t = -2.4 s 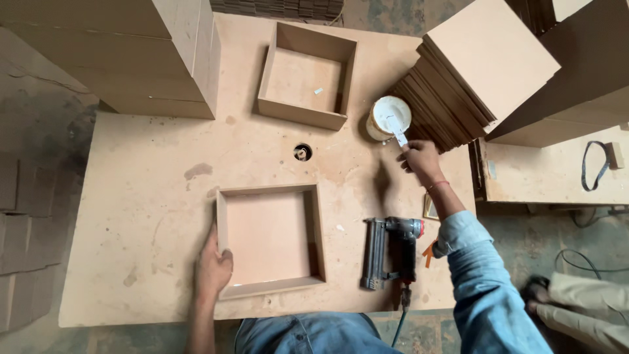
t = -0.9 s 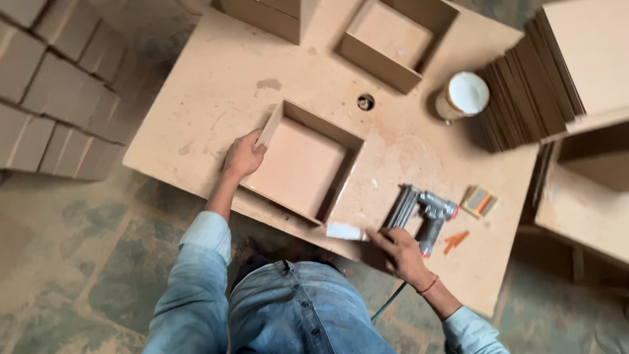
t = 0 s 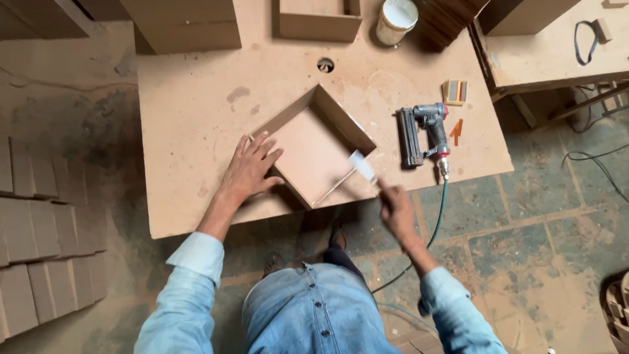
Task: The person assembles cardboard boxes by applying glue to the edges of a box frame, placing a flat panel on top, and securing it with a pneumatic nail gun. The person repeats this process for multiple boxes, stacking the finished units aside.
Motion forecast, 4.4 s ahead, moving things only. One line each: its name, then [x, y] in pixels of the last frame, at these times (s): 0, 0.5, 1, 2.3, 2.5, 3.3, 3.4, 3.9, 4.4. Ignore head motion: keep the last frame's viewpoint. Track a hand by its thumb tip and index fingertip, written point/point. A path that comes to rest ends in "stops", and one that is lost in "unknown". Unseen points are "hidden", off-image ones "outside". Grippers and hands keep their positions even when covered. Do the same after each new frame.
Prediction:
square brown box frame: [311, 148] [306, 150] [307, 153] [322, 151] [322, 151] [323, 152] [322, 154] [309, 138] hidden
glue spatula with wooden handle: [374, 178] [381, 179] [365, 191] [323, 225] [411, 200] [419, 37] [419, 20] [430, 21] [430, 21]
left hand: [281, 179]/[278, 147] [333, 194]/[323, 195] [259, 182]/[268, 160] [259, 194]/[256, 184] [256, 198]/[252, 189] [288, 181]/[272, 166] [280, 182]/[269, 165] [274, 158]/[260, 136] unknown
right hand: [381, 203]/[372, 180] [385, 197]/[388, 178] [374, 215]/[366, 192] [336, 256]/[329, 224] [409, 219]/[408, 198] [428, 51]/[426, 38] [423, 19]/[418, 16] outside [484, 1]/outside

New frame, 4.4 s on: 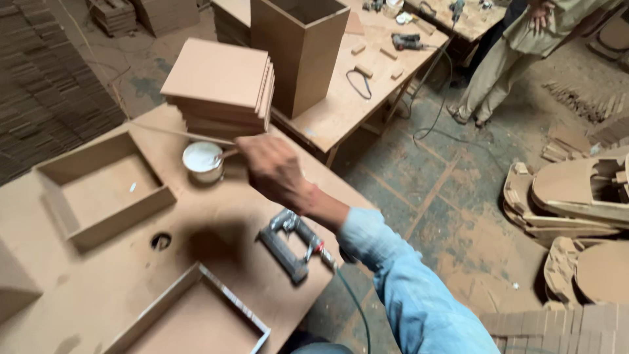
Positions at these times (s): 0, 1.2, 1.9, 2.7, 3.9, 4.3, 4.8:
square brown box frame: hidden [190, 344] [191, 341] [190, 343] [183, 350] [185, 346] outside
flat square brown panel: [197, 137] outside [184, 353] outside outside outside outside
grey and red pneumatic nail gun: [291, 242] [291, 242] [291, 242] [304, 253] outside outside outside
right hand: [244, 153]/[241, 141] [233, 306]/[228, 283] [270, 324]/[260, 310] [304, 263]/[305, 259] outside outside outside

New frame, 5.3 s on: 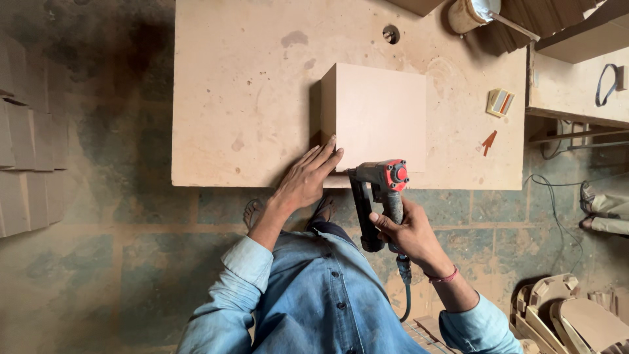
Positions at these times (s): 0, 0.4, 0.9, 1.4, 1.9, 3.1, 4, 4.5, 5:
square brown box frame: [374, 119] [378, 120] [363, 123] [359, 135] [360, 135] [366, 131] [370, 131] [368, 137] [374, 109]
flat square brown panel: [381, 117] [382, 118] [363, 120] [358, 132] [358, 133] [366, 127] [370, 128] [367, 135] [374, 105]
grey and red pneumatic nail gun: [379, 197] [416, 193] [510, 153] [494, 101] [482, 97] [476, 133] [468, 168] [487, 133] [505, 135]
left hand: [317, 174]/[341, 149] [326, 163]/[341, 146] [422, 96]/[414, 74] [419, 112]/[417, 92] [421, 110]/[422, 91] [405, 163]/[393, 144] [402, 180]/[381, 172] [334, 195]/[322, 181] [378, 78]/[342, 57]
right hand: [371, 214]/[378, 212] [409, 212]/[414, 212] [493, 167]/[494, 166] [486, 118]/[478, 110] [479, 116]/[469, 104] [476, 147]/[464, 134] [474, 180]/[456, 167] [481, 152]/[478, 143] [494, 152]/[495, 148]

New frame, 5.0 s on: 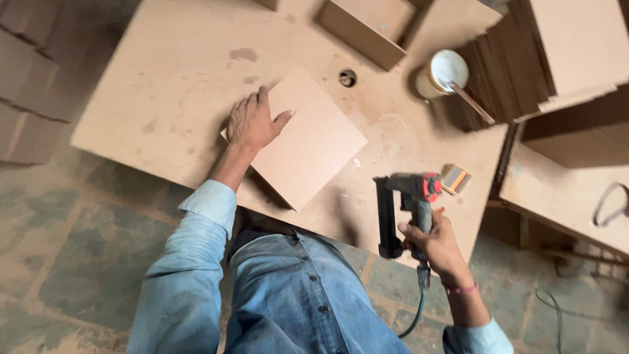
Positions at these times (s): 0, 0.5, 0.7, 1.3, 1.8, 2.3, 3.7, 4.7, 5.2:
square brown box frame: [294, 142] [304, 138] [305, 138] [307, 141] [306, 140] [305, 141] [328, 158] stops
flat square brown panel: [295, 138] [306, 136] [306, 135] [309, 137] [309, 136] [308, 138] [334, 157] stops
grey and red pneumatic nail gun: [408, 206] [409, 165] [409, 163] [390, 185] [369, 214] [376, 219] [363, 247] [331, 242] [380, 244]
left hand: [295, 111]/[264, 81] [348, 170]/[352, 151] [350, 169]/[354, 151] [326, 199]/[325, 177] [313, 214]/[307, 186] [295, 207]/[295, 164] [289, 206]/[290, 188] [265, 212]/[292, 191] [270, 209]/[290, 190]
right hand: [400, 224]/[407, 221] [405, 187]/[407, 176] [404, 185]/[407, 174] [386, 211]/[384, 194] [362, 240]/[366, 233] [369, 243]/[374, 237] [346, 264]/[353, 252] [303, 258]/[311, 249] [354, 253]/[361, 255]

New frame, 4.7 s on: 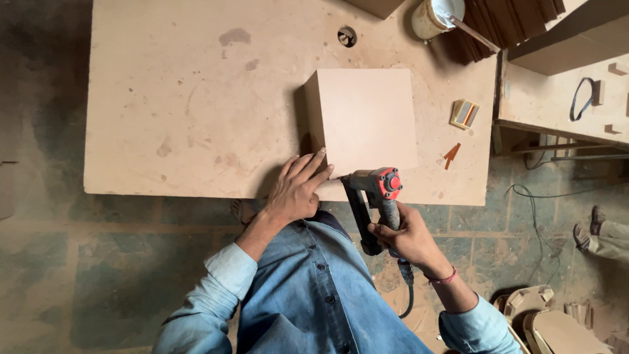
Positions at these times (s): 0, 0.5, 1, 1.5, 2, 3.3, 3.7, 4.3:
square brown box frame: [362, 124] [360, 125] [365, 122] [347, 122] hidden hidden hidden hidden
flat square brown panel: [368, 121] [366, 122] [365, 119] [348, 118] hidden hidden hidden hidden
grey and red pneumatic nail gun: [374, 203] [417, 191] [423, 145] hidden hidden [416, 142] stops
left hand: [310, 194]/[331, 167] [314, 190]/[329, 166] [339, 136]/[304, 118] [324, 152]/[299, 122] unknown
right hand: [371, 226]/[373, 215] [411, 208]/[417, 207] [439, 145]/[440, 141] [405, 46]/[391, 37] unknown

